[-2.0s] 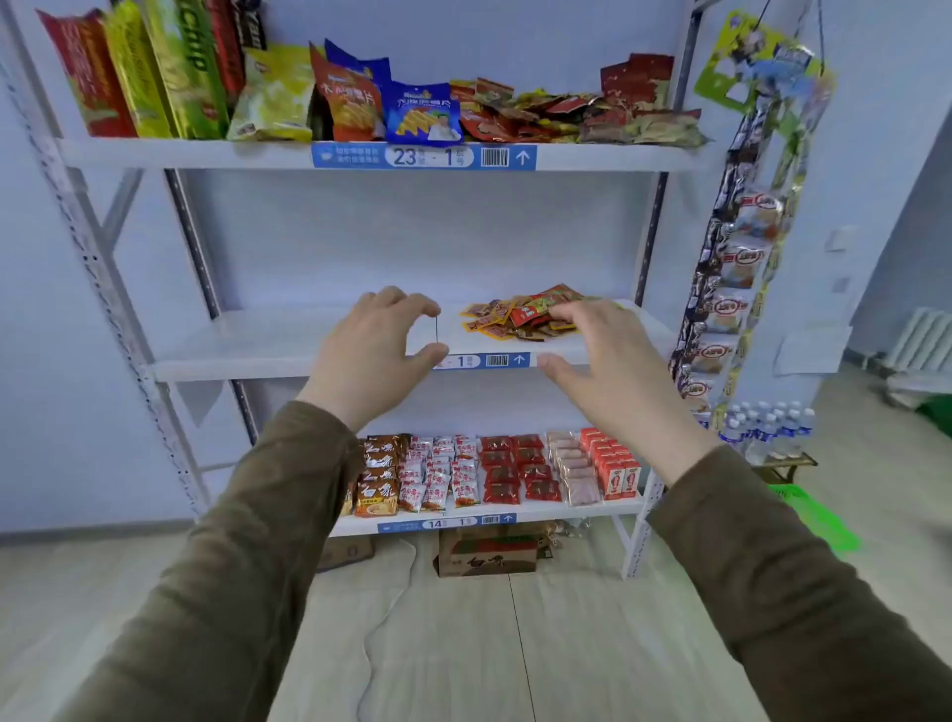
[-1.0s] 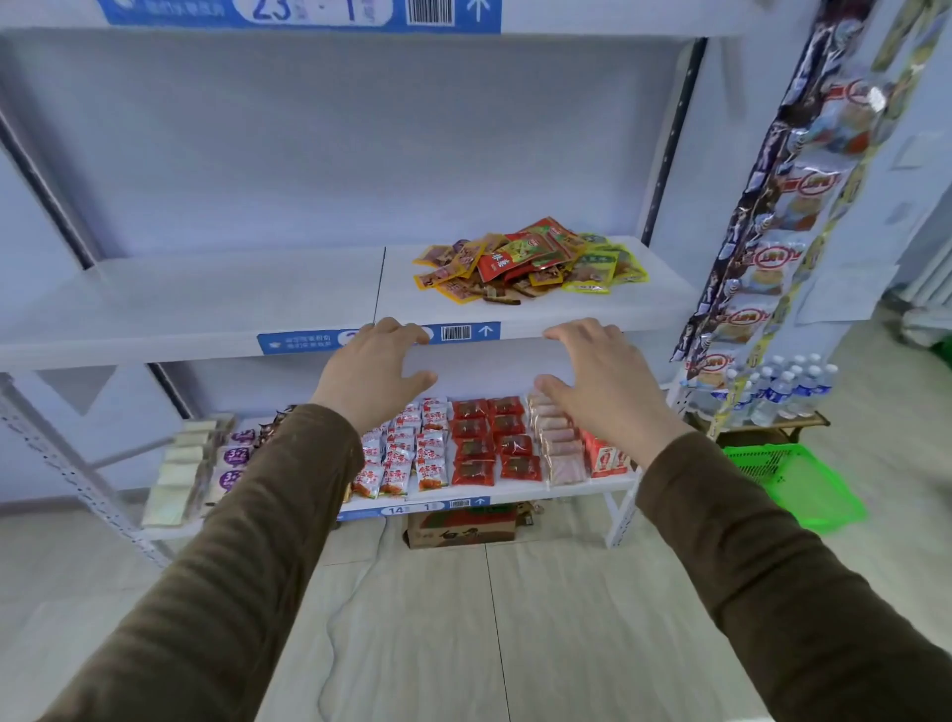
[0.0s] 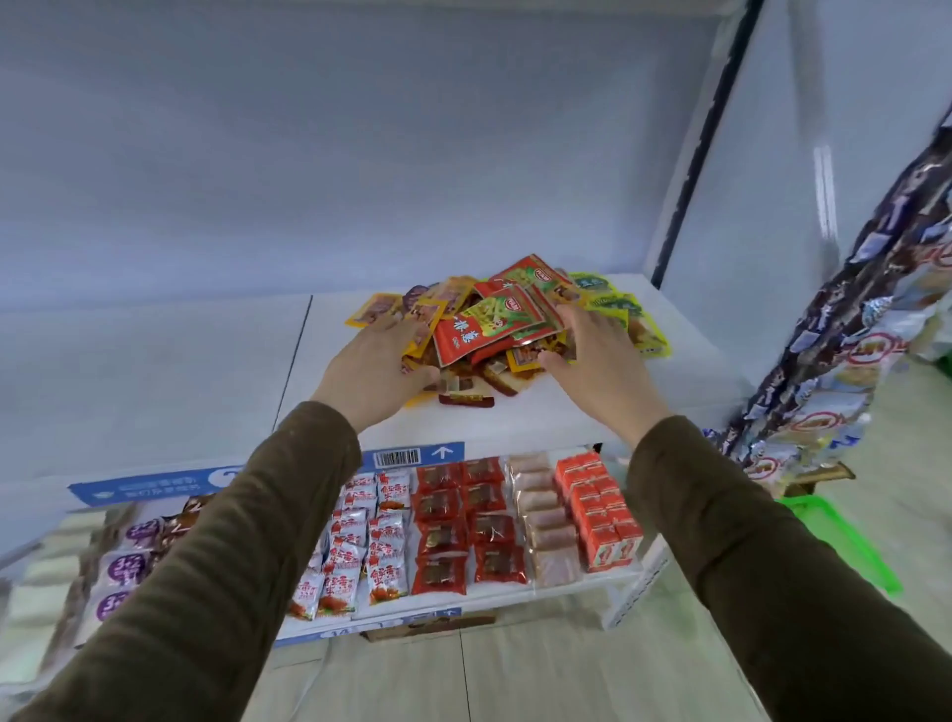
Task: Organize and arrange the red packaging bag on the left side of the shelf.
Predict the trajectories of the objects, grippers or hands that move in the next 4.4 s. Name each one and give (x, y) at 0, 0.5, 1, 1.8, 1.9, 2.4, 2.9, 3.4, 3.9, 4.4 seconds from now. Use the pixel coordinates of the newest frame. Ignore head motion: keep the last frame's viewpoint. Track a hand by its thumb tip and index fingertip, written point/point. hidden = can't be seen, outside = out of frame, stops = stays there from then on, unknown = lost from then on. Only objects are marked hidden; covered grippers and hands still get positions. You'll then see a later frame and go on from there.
stack of red snack bags: (485, 325) (485, 325) (487, 331) (495, 304) (496, 301) (452, 280) (443, 282) (433, 279) (467, 289) (445, 284)
red snack bag: (528, 281) (528, 281) (528, 281) (523, 286) (523, 287) (520, 290) (504, 302) (514, 245) (471, 295) (445, 290)
red snack bag: hidden hidden hidden hidden hidden hidden hidden (558, 242) (558, 242) (525, 277)
left hand: (437, 365)/(423, 324) (460, 302)/(456, 275) (489, 312)/(482, 281) (508, 296)/(498, 274) (503, 297)/(500, 277) (459, 272)/(450, 269) (452, 273)/(442, 272) (442, 269)/(433, 274) (483, 278)/(476, 280) (457, 274)/(445, 272)
right hand: (541, 350)/(560, 310) (537, 292)/(558, 272) (515, 296)/(548, 272) (525, 263)/(519, 224) (525, 253)/(518, 235) (548, 270)/(555, 278) (524, 277)/(532, 276) (523, 187)/(524, 195) (476, 241)/(476, 244) (530, 288)/(568, 276)

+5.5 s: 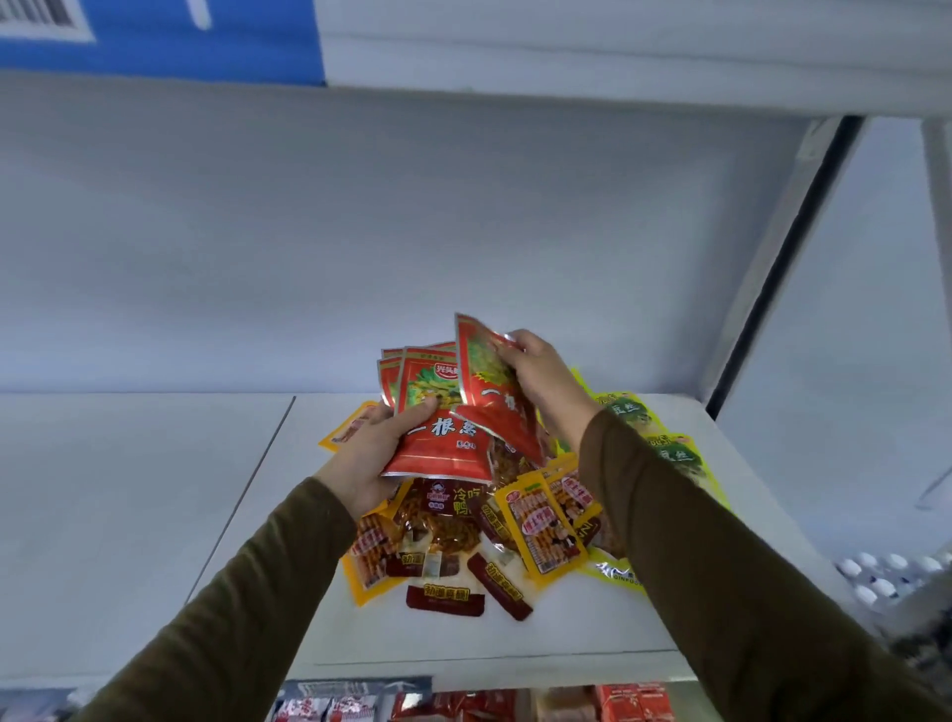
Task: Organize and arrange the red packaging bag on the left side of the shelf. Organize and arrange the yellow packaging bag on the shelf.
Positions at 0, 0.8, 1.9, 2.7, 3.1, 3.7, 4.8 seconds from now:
stack of red snack bags: (437, 415) (146, 466) outside outside outside outside outside
red snack bag: (495, 387) (72, 473) outside outside outside outside outside
left hand: (438, 409)/(432, 404) (29, 471)/(73, 464) outside outside outside outside (372, 483)/(385, 437)
right hand: (494, 343)/(490, 351) (104, 450)/(132, 454) outside outside outside outside (402, 504)/(427, 459)

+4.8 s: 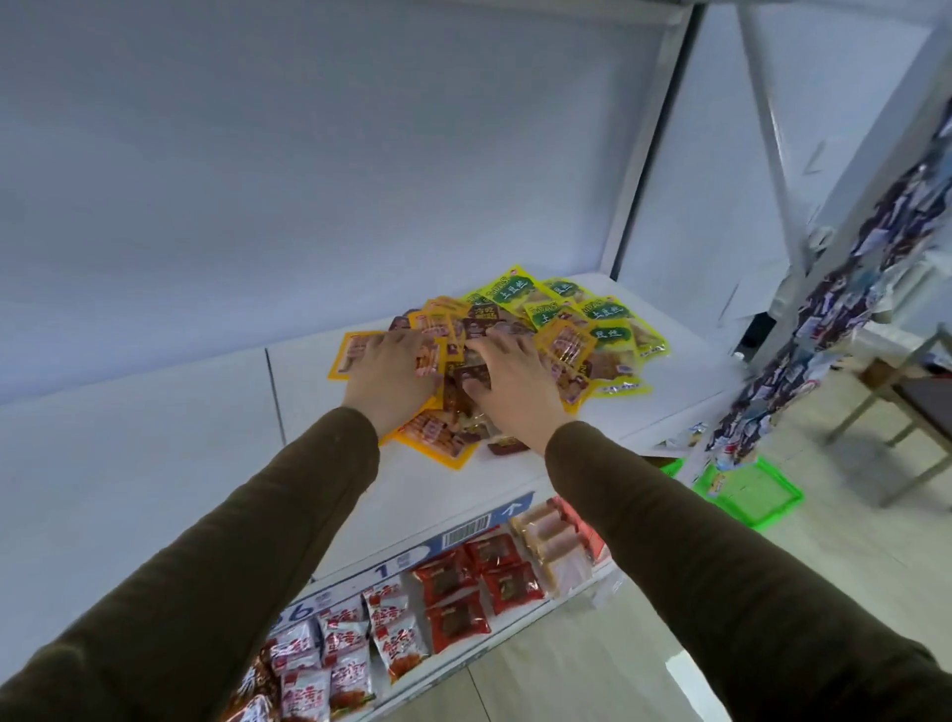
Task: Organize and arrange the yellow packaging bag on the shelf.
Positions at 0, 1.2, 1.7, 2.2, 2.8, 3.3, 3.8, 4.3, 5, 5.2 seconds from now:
bunch of yellow snack packets: (431, 357) (416, 384) (408, 388) (412, 388) (396, 353) (415, 340) (340, 410) (336, 437) (360, 412) (367, 403)
yellow snack packet: (433, 323) (435, 325) (427, 326) (434, 316) (437, 280) (419, 327) (332, 393) (327, 422) hidden hidden
yellow snack packet: (439, 436) (439, 436) (439, 436) (439, 436) (439, 436) (439, 436) (438, 436) (431, 423) (376, 412) (383, 402)
yellow snack packet: hidden hidden hidden hidden hidden hidden (453, 316) (453, 316) (427, 323) (427, 329)
left hand: (436, 372)/(424, 337) (433, 362)/(385, 345) (425, 399)/(389, 376) (443, 365)/(399, 359) (408, 328)/(397, 325) (395, 295)/(413, 315) (365, 389)/(325, 385) (356, 419)/(327, 415) (380, 389)/(341, 387) (387, 378)/(345, 376)
right hand: (470, 379)/(472, 342) (451, 325)/(456, 299) (434, 336)/(443, 293) (436, 313)/(436, 284) (441, 275)/(436, 268) (418, 319)/(411, 303) (432, 424)/(396, 397) (406, 398)/(395, 392) (413, 310)/(394, 300) (431, 331)/(415, 312)

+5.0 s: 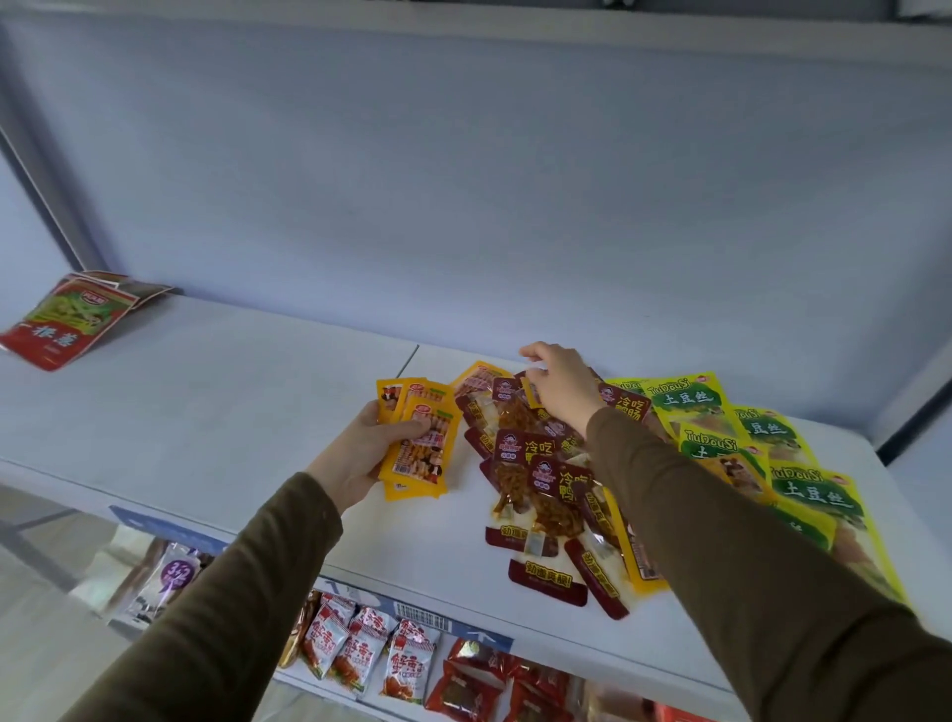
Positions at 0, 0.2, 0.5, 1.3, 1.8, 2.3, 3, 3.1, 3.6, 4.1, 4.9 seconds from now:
bunch of yellow snack packets: (418, 436) (427, 431) (437, 428) (447, 409) (405, 404) (241, 373) (190, 346) (189, 345) (183, 329) (176, 330) (175, 328)
yellow snack packet: (531, 387) (545, 393) (546, 371) (472, 417) (435, 402) (249, 364) (185, 339) (180, 339) (169, 325) hidden hidden
left hand: (434, 425)/(417, 406) (443, 419)/(425, 398) (453, 418)/(434, 395) (421, 390)/(426, 381) (379, 400)/(393, 385) (208, 356)/(228, 359) (164, 342)/(171, 330) (161, 342)/(168, 326) (159, 325)/(162, 315) (154, 317)/(158, 295) (215, 321)/(227, 303)
right hand: (531, 368)/(523, 351) (552, 397)/(551, 371) (542, 352)/(551, 362) (449, 402)/(461, 397) (412, 394)/(424, 389) (250, 359)/(261, 355) (193, 334)/(195, 331) (192, 336)/(193, 330) (181, 325)/(231, 313) (173, 318)/(208, 311) (229, 331)/(255, 317)

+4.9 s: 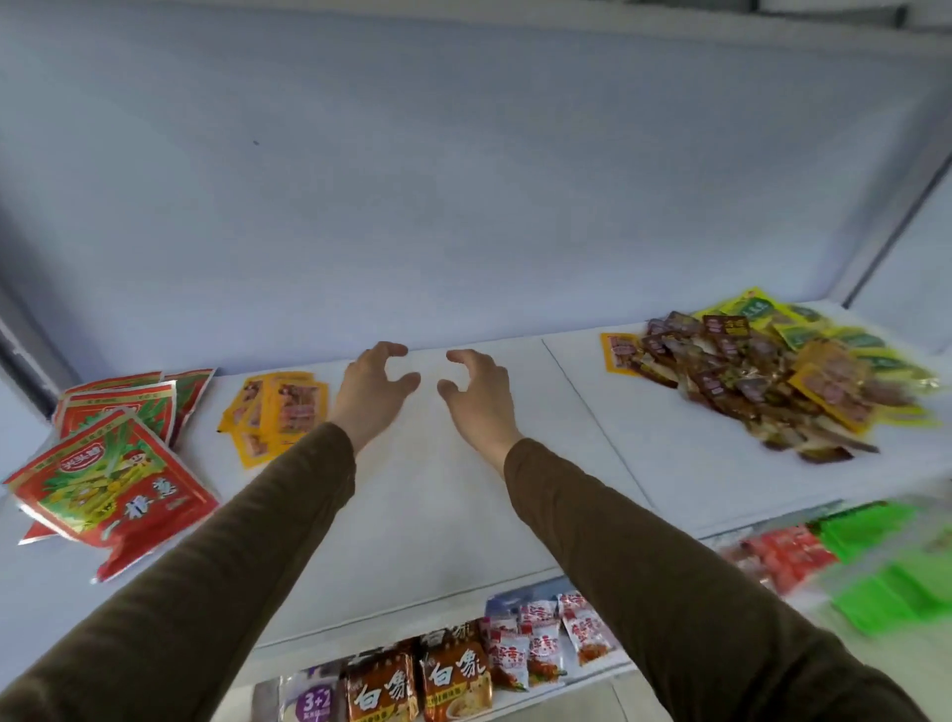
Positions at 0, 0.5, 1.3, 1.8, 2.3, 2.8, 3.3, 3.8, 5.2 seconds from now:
small stack of yellow snack packets: (836, 383) (836, 383) (836, 383) (836, 389) (828, 368) (811, 319) (821, 322) (771, 350) (611, 374)
yellow snack packet: (622, 351) (622, 351) (622, 351) (622, 351) (622, 351) (622, 351) (622, 351) (622, 351) (629, 311)
left hand: (414, 374)/(404, 352) (655, 390)/(642, 364) (796, 349)/(771, 323) (859, 400)/(794, 361) (834, 378)/(814, 347) (801, 329)/(761, 315) (837, 304)/(805, 309) (776, 339)/(753, 336) (616, 365)/(597, 365)
right hand: (444, 379)/(451, 356) (687, 394)/(683, 363) (790, 332)/(781, 313) (845, 386)/(797, 340) (827, 364)/(795, 331) (827, 296)/(798, 297) (818, 318)/(794, 316) (784, 327)/(752, 321) (636, 296)/(644, 296)

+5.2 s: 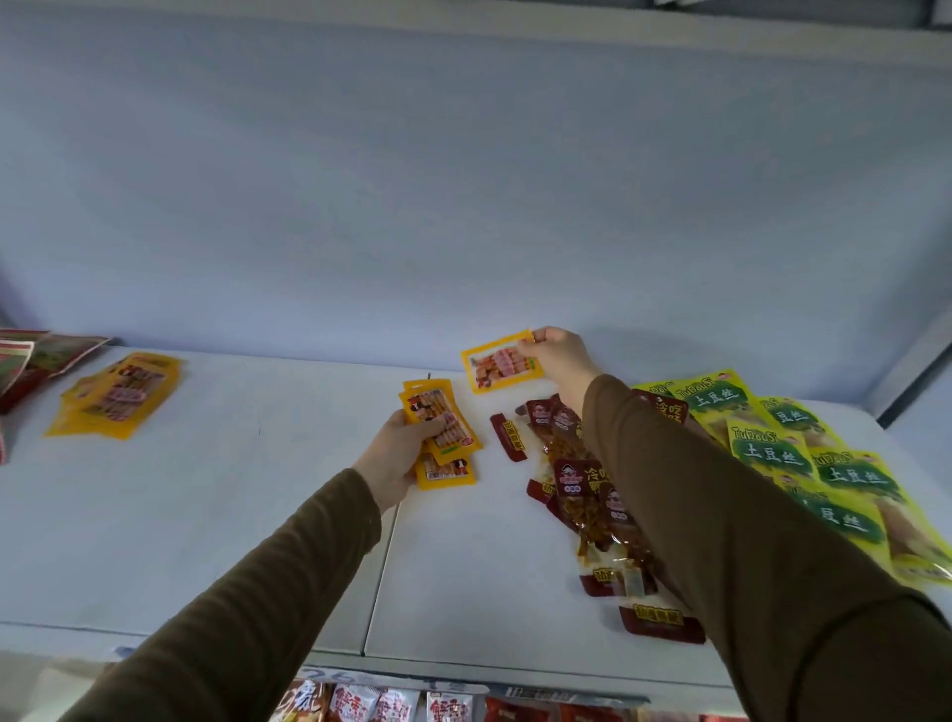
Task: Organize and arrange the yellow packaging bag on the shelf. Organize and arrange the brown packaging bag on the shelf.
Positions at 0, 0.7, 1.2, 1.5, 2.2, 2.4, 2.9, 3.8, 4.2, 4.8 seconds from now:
small stack of yellow snack packets: (440, 430) (513, 423) (480, 438) (468, 455) (501, 464) (439, 455) (220, 408) (201, 394) stops
yellow snack packet: (503, 362) (504, 399) (477, 419) (464, 437) (495, 449) (438, 442) (230, 408) (213, 394) hidden hidden
left hand: (446, 422)/(440, 416) (509, 400)/(521, 406) (490, 421)/(482, 414) (478, 440)/(467, 429) (510, 458)/(499, 436) (452, 452)/(442, 426) (219, 395)/(227, 398) (212, 383)/(200, 356) (230, 384)/(230, 355) (461, 455)/(458, 421)
right hand: (518, 346)/(523, 348) (525, 406)/(540, 408) (570, 422)/(566, 426) (596, 452)/(585, 443) (524, 451)/(517, 435) (455, 434)/(448, 437) (235, 398)/(253, 389) (234, 391)/(266, 377) (253, 394)/(272, 381) (482, 454)/(492, 429)

